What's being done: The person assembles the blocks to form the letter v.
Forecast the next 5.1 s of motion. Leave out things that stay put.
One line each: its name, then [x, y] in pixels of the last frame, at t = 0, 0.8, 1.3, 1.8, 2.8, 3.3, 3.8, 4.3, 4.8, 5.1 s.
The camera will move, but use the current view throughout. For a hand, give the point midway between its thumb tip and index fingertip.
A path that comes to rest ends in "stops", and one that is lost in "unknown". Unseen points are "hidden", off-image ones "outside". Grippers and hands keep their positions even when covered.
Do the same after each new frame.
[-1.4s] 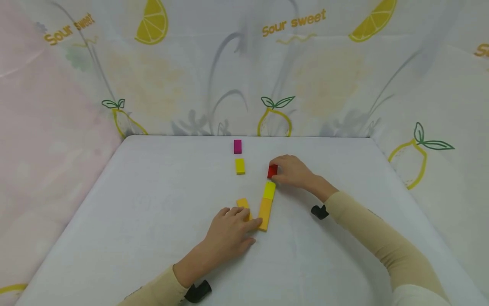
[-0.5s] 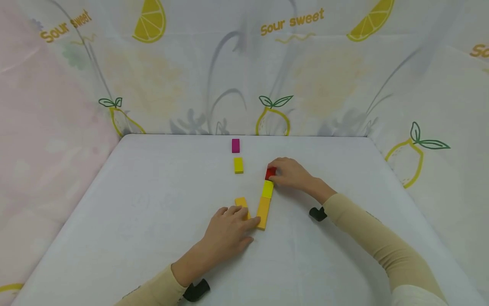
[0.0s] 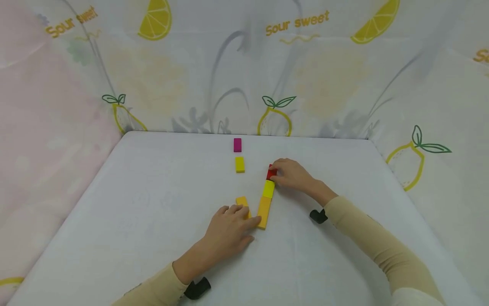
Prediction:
left hand: [253, 230] [253, 230] [254, 230] [254, 230] [254, 230] [253, 226] [248, 212] [243, 194] [237, 184] [234, 176]

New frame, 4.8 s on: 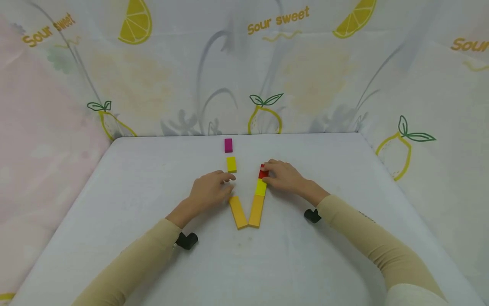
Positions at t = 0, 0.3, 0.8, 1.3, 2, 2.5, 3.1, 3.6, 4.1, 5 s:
yellow block: [231, 164] [231, 164] [231, 164] [232, 164] [232, 164] [232, 164] [229, 167] [229, 170] [230, 174] [232, 181]
left hand: [228, 184] [225, 177] [223, 168] [227, 166] [228, 167] [227, 168] [223, 170] [224, 173] [225, 178] [226, 184]

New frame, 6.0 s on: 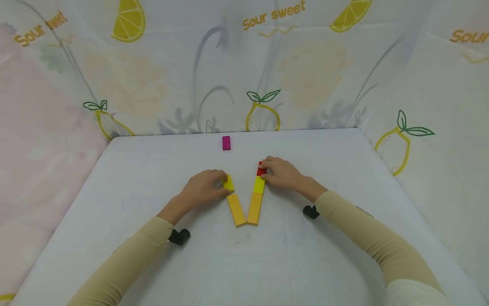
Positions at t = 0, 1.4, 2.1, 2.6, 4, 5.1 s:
left hand: [224, 188] [224, 189] [224, 188] [224, 189] [226, 192] [219, 171]

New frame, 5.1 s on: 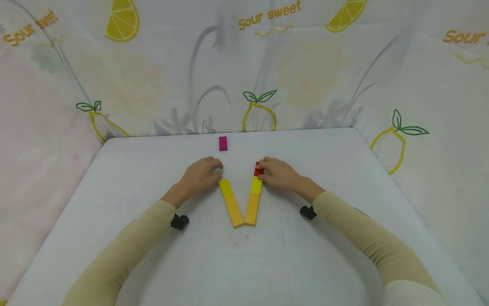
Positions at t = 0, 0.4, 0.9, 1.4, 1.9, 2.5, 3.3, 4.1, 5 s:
magenta block: [223, 144] [223, 144] [223, 144] [223, 144] [224, 143] [224, 144] [225, 144] [222, 147] [215, 153]
left hand: [216, 172] [217, 165] [219, 157] [217, 150] [218, 147] [219, 145] [218, 147] [216, 151] [211, 158]

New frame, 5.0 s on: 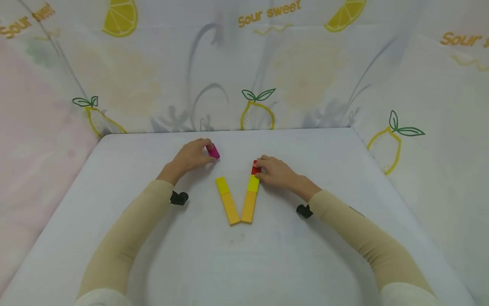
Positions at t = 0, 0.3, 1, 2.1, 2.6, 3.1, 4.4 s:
magenta block: [213, 151] [213, 155] [214, 165] [216, 168] stops
left hand: [208, 156] [209, 160] [209, 168] [212, 171] [212, 172] [213, 173] [215, 179]

